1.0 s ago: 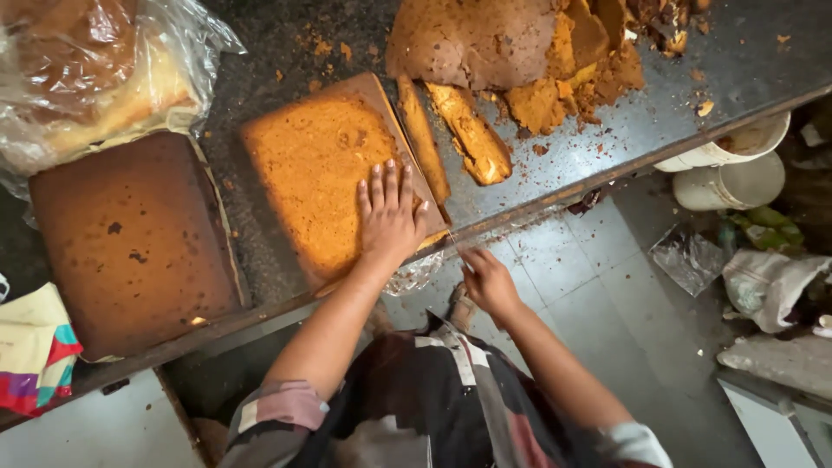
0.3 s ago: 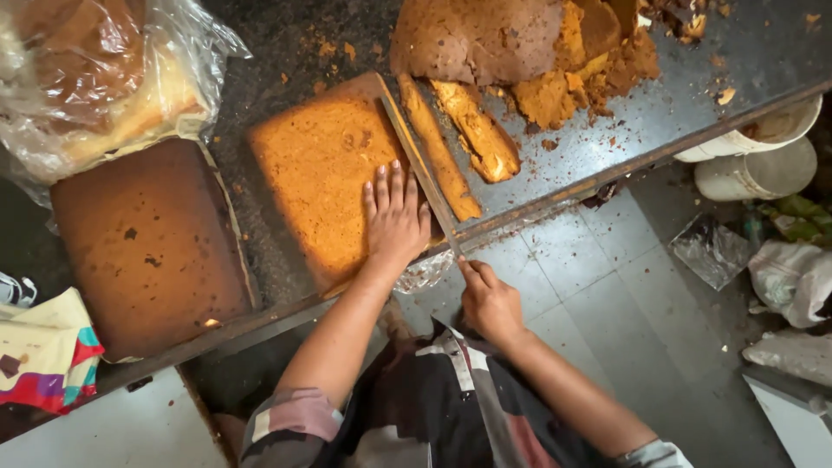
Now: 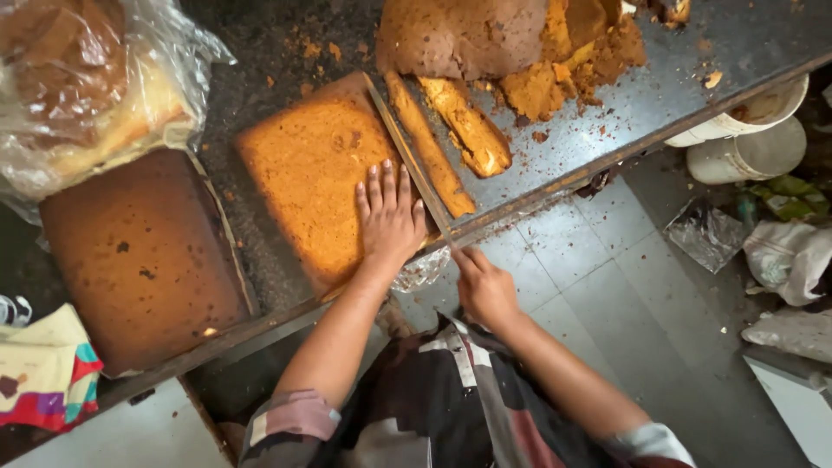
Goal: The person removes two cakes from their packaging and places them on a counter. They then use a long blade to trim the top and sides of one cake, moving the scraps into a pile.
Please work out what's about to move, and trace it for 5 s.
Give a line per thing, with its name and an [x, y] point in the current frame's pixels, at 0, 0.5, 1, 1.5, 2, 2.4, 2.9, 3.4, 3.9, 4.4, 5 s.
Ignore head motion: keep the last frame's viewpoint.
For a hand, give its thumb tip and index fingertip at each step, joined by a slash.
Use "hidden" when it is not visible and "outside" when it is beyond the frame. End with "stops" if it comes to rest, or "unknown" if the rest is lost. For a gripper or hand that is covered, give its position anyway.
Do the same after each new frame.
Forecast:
long knife: [422, 185] [431, 199] [434, 203] [441, 206] [426, 196] [427, 185] [424, 194] [427, 198] [449, 223] [497, 105] [348, 69]
orange cake with trimmed top: [331, 179] [331, 179] [331, 179] [331, 179] [331, 179] [331, 179] [331, 179] [331, 179] [331, 179] [334, 212] [328, 204]
wide cake strip: [467, 126] [467, 126] [467, 126] [467, 126] [467, 126] [467, 126] [467, 126] [467, 126] [467, 126] [512, 101] [499, 87]
brown cake crust sheet: [462, 31] [462, 31] [462, 31] [462, 31] [462, 31] [462, 31] [462, 31] [462, 31] [462, 31] [518, 23] [489, 4]
left hand: [419, 201]/[400, 167] [422, 200]/[403, 165] [419, 201]/[401, 165] [417, 198]/[398, 164] [404, 164]/[384, 131] [404, 164]/[383, 129] [382, 128]/[363, 98] [380, 127]/[363, 97] [397, 146]/[388, 126] [429, 283]/[426, 273] [329, 285]/[287, 278]
right hand: [466, 276]/[455, 249] [475, 277]/[464, 248] [475, 274]/[465, 250] [473, 265]/[465, 243] [456, 245]/[445, 221] [457, 234]/[447, 212] [453, 240]/[442, 219] [448, 234]/[438, 213] [480, 267]/[472, 249] [517, 161]/[516, 141] [381, 116]/[380, 100]

